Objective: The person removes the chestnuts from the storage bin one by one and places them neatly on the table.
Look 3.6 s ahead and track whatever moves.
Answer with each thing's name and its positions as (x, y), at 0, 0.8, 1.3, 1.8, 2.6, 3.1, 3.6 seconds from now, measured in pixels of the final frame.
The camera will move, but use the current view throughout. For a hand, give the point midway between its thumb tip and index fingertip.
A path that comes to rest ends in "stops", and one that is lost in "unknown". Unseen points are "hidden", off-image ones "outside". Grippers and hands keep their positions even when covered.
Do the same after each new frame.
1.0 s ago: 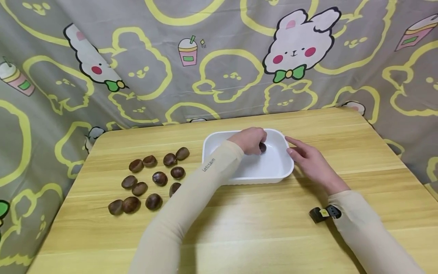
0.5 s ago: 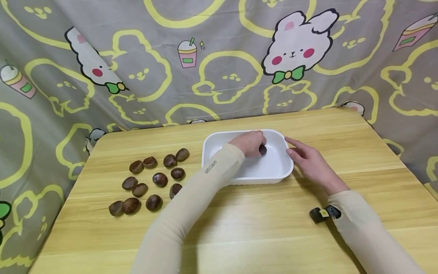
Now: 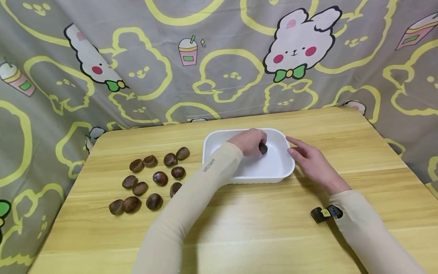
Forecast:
dark brown chestnut: (263, 148) (257, 139) (241, 135) (213, 139) (182, 183) (175, 202) (173, 209)
left hand: (263, 152) (259, 143) (242, 138) (216, 143) (183, 186) (177, 206) (176, 214)

